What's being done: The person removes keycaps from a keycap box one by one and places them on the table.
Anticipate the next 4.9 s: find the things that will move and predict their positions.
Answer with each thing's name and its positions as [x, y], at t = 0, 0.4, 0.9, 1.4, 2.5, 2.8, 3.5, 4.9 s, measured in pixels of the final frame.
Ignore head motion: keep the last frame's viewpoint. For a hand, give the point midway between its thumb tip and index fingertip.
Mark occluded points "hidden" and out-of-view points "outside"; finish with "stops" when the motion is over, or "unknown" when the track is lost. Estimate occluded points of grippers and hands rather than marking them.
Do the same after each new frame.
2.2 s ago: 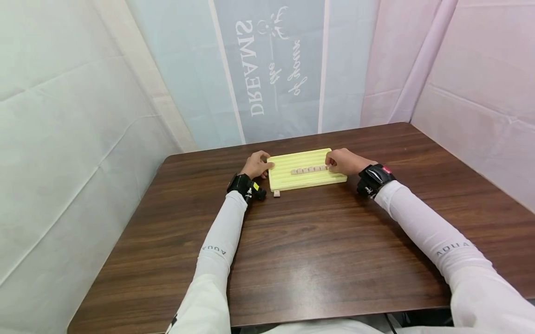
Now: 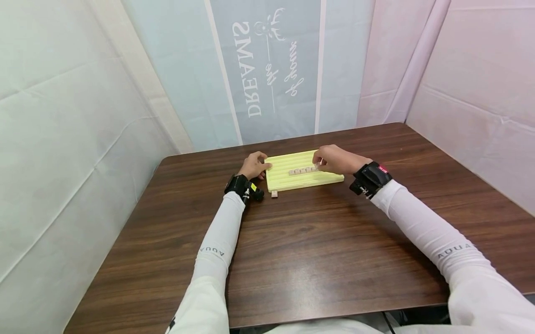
small beige keycap: [318, 164] [311, 169] [302, 170] [295, 173] [283, 184] [280, 187] [280, 191] [280, 193]
right hand: [320, 167] [314, 171] [306, 173] [297, 176] [285, 188] [283, 189] [284, 192] [284, 194]

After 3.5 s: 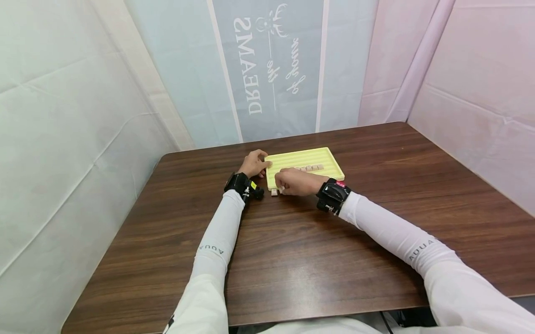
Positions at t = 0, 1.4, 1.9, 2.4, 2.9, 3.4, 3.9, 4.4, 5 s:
right hand: [284, 191] [284, 193] [284, 192] [284, 192] [286, 187] [291, 184] [301, 179] [309, 176] [320, 167]

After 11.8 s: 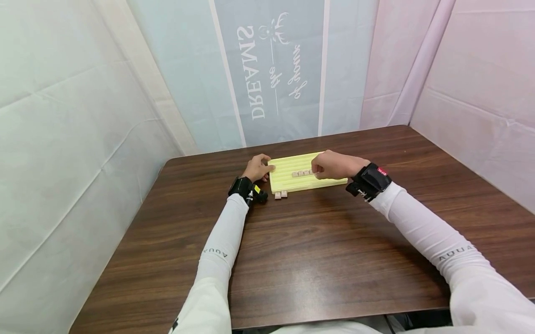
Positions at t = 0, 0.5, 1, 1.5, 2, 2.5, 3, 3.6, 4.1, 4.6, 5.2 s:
small beige keycap: [316, 173] [307, 176] [301, 182] [295, 187] [291, 191] stops
right hand: [320, 176] [312, 180] [305, 187] [299, 190] [295, 194] stops

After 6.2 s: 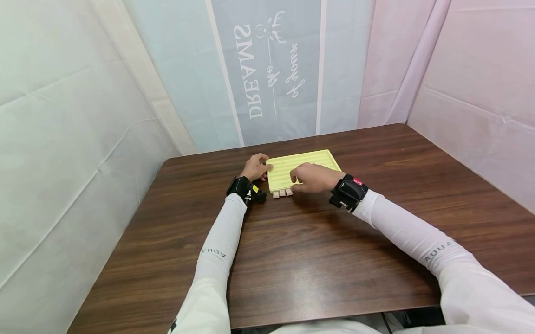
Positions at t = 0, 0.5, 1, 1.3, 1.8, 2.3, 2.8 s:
right hand: [297, 188] [304, 183] [312, 180] [316, 176] [319, 171] [321, 166] [319, 164]

